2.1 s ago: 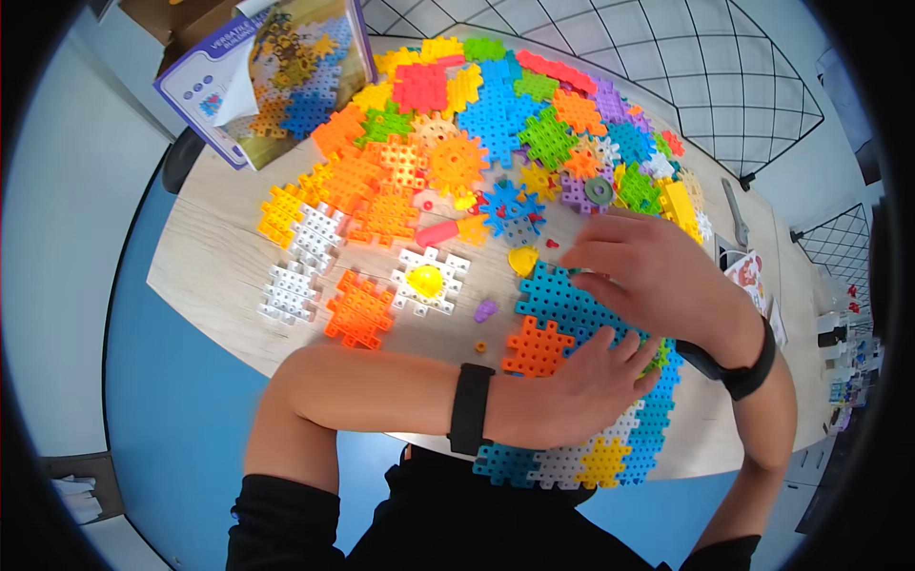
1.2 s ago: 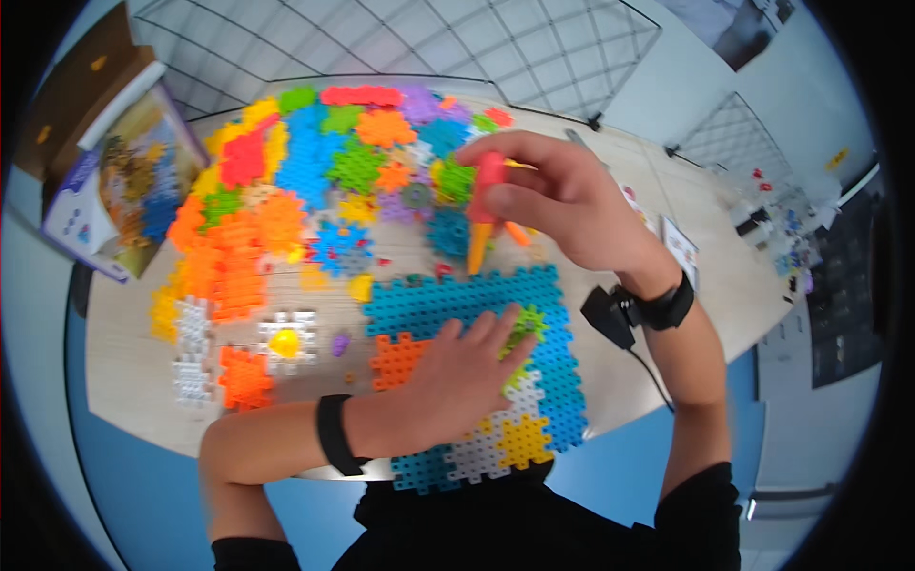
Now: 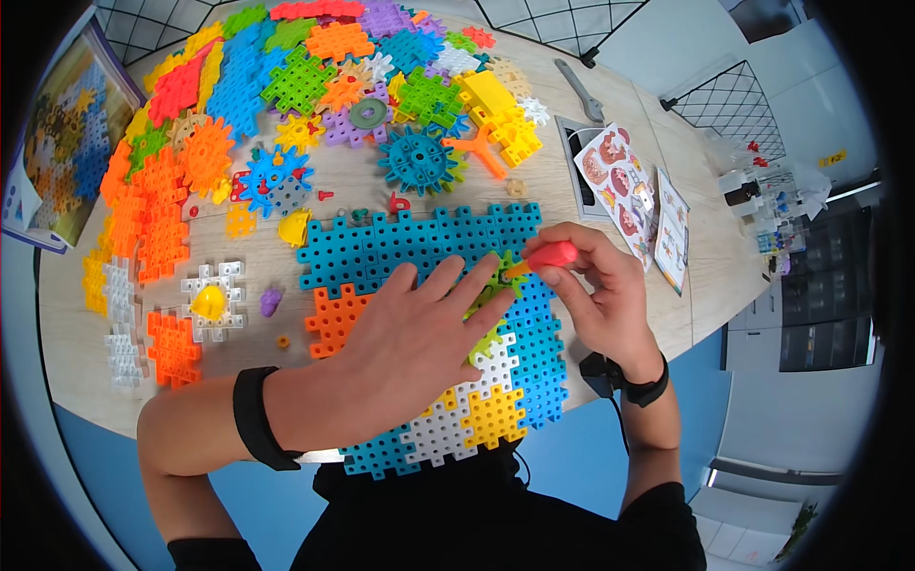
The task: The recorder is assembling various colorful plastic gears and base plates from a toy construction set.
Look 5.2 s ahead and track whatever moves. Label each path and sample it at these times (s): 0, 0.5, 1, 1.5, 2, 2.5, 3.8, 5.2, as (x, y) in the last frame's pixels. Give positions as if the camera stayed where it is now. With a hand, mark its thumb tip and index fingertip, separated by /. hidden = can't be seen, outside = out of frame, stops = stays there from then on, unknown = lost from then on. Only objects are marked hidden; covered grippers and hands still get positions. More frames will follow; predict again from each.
small green gear: (505, 276) (505, 276) (505, 276) (505, 276) (505, 276) (513, 279) (510, 277) (533, 292)
left hand: (467, 374)/(506, 297) (469, 373)/(508, 296) (469, 370)/(507, 294) (467, 370)/(503, 296) (471, 322)/(471, 285) (495, 294)/(490, 273) (490, 295)/(492, 254) (522, 284)/(510, 257)
right hand: (541, 270)/(541, 234) (542, 271)/(544, 235) (549, 274)/(545, 235) (556, 269)/(544, 234) (559, 273)/(539, 243) (551, 287)/(536, 263) (537, 288)/(538, 259) (545, 265)/(546, 243)

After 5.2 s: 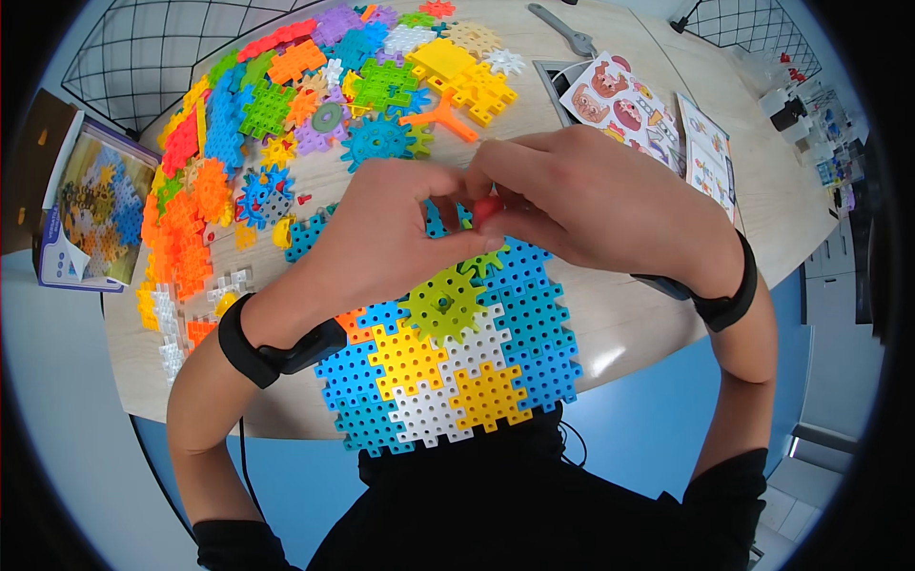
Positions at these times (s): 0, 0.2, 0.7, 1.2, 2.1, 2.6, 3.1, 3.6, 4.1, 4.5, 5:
multicolor assembled base plate: (440, 314) (440, 314) (440, 314) (440, 314) (440, 314) (440, 314) (426, 298) (434, 303) stops
left hand: (492, 249)/(477, 223) (488, 247)/(467, 229) (488, 248)/(470, 228) (486, 252)/(468, 233) (490, 241)/(474, 224) (485, 250)/(466, 234) (393, 363)/(410, 234) (443, 357)/(437, 232) (440, 328)/(484, 240) (441, 328)/(483, 238) (441, 331)/(492, 232)
right hand: (495, 224)/(496, 200) (484, 222)/(479, 195) (467, 247)/(485, 199) (467, 241)/(489, 206) (479, 226)/(493, 199) (489, 240)/(486, 214) (494, 250)/(509, 222) (508, 238)/(517, 218) (503, 246)/(517, 217) (498, 246)/(515, 213) (497, 225)/(513, 190)

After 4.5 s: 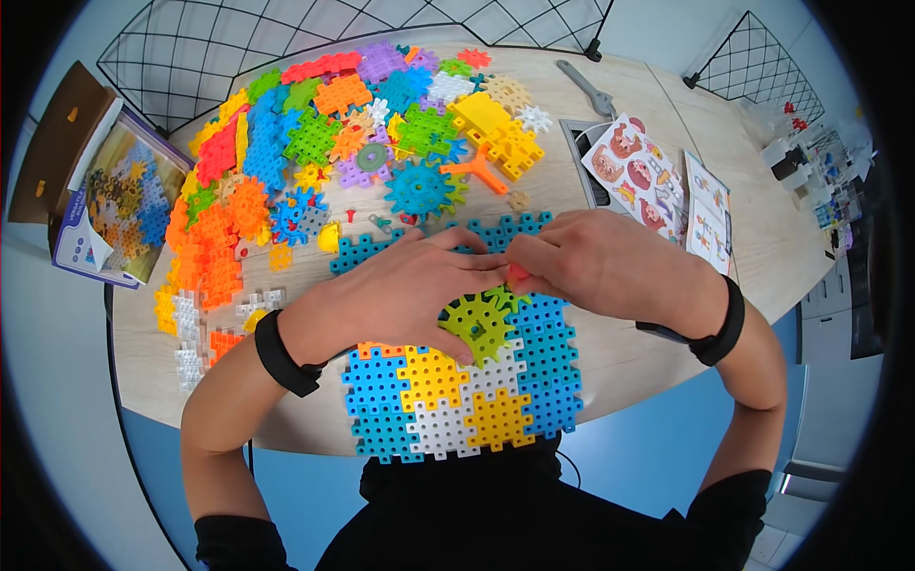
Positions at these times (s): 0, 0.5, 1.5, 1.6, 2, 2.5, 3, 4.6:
red and orange toy screwdriver: (516, 271) (521, 260) (557, 247) (552, 267) (570, 286) (561, 284) (563, 285) (575, 281)
large lime green gear: (476, 325) (476, 325) (452, 336) (453, 334) (454, 340) (460, 339) stops
left hand: (462, 360)/(505, 282) (462, 362)/(514, 277) (430, 374)/(438, 348) (431, 376)/(439, 347) (427, 380)/(438, 350) (426, 381)/(446, 343) (441, 383)/(453, 344) (445, 373)/(451, 327)
right hand: (523, 291)/(539, 263) (527, 275)/(542, 245) (570, 204)/(568, 241) (563, 217)/(558, 255) (562, 236)/(572, 282) (557, 233)/(560, 280) (561, 232)/(561, 269) (573, 234)/(562, 266)

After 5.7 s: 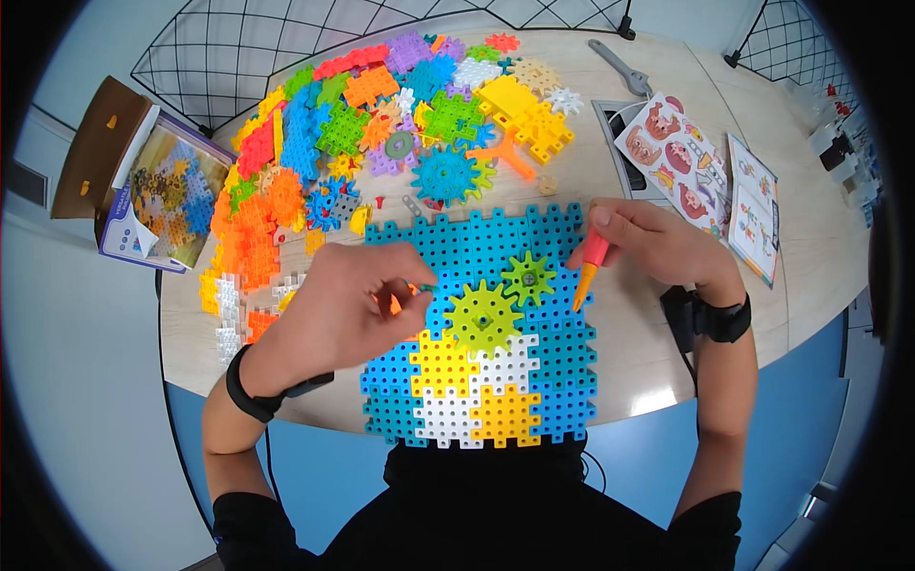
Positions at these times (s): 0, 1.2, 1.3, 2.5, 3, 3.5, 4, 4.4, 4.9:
red and orange toy screwdriver: (590, 263) (582, 266) (581, 265) (583, 268) (572, 265) (525, 306) (526, 317) (532, 302) (522, 304)
left hand: (415, 297)/(423, 284) (495, 343)/(500, 323) (495, 343)/(500, 324) (450, 342)/(479, 321) (456, 340)/(475, 324) (459, 339)/(480, 323) (458, 345)/(477, 326) (470, 346)/(475, 330) (474, 335)/(475, 322)
right hand: (590, 212)/(592, 249) (582, 216)/(584, 255) (582, 216)/(584, 254) (584, 217)/(587, 252) (578, 228)/(591, 246) (528, 334)/(531, 295) (529, 340)/(528, 295) (530, 330)/(535, 284) (524, 335)/(522, 291)

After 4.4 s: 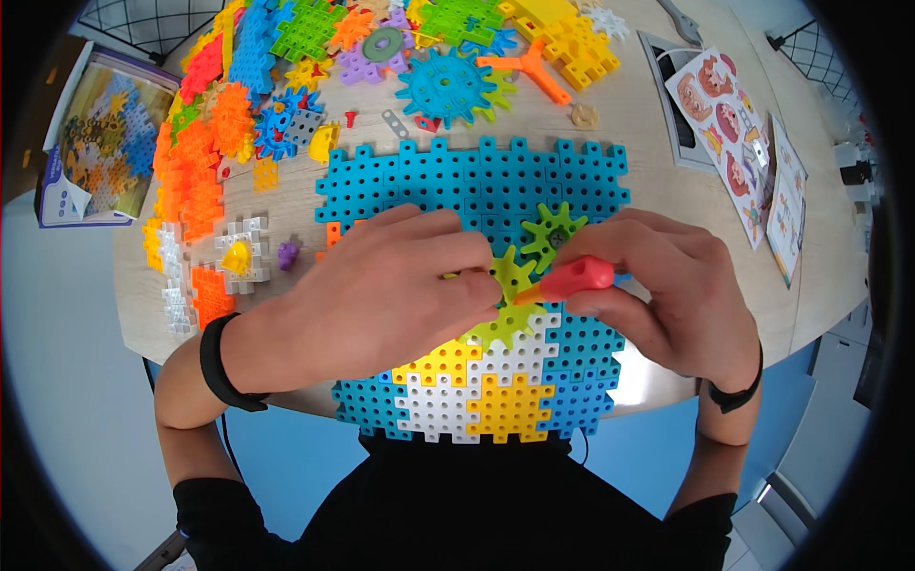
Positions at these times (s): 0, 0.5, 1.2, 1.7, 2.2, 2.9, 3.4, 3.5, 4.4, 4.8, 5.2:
red and orange toy screwdriver: (566, 283) (552, 283) (545, 276) (649, 216) (675, 288) (608, 286) (576, 285) stops
left hand: (467, 321)/(476, 303) (475, 309)/(478, 294) (473, 300)/(476, 286) (461, 304)/(472, 281) (486, 343)/(509, 290) (492, 338)/(505, 284) (500, 337)/(501, 280) stops
right hand: (561, 322)/(573, 258) (549, 325)/(555, 267) (547, 314)/(558, 260) (691, 235)/(659, 176) (687, 249)/(647, 254) (549, 331)/(532, 311) (530, 313)/(525, 288) (527, 312)/(521, 285) (526, 315)/(525, 284) (523, 305)/(518, 288) (535, 302)/(523, 287)

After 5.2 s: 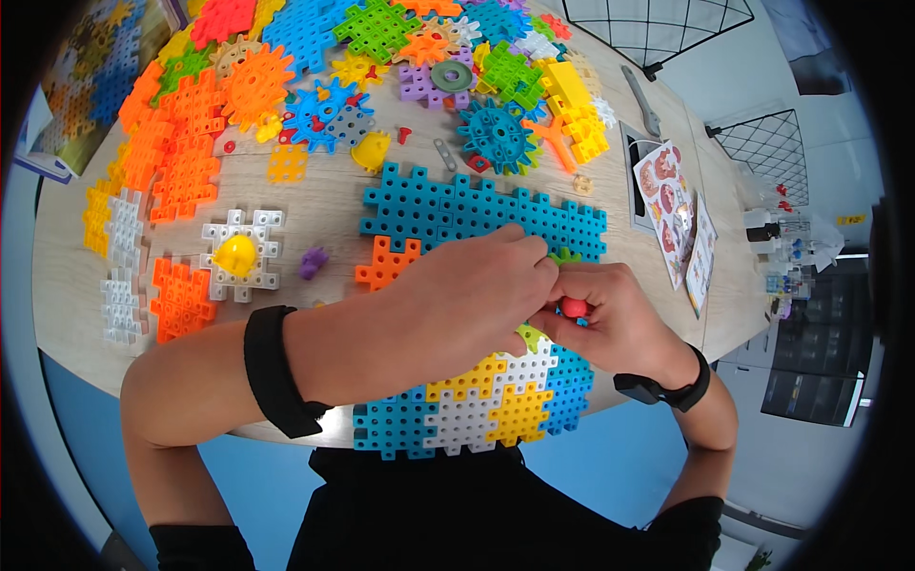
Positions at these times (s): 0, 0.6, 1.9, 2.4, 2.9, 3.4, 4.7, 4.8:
red and orange toy screwdriver: (573, 307) (569, 320) (562, 311) (561, 310) (579, 298) (604, 342) (571, 340) (576, 336)
right hand: (541, 324)/(534, 312) (542, 327)/(537, 315) (545, 320)/(548, 311) (541, 318)/(545, 308) (558, 315)/(560, 302) (581, 362)/(595, 328) (551, 367)/(554, 330) (553, 363)/(556, 327)

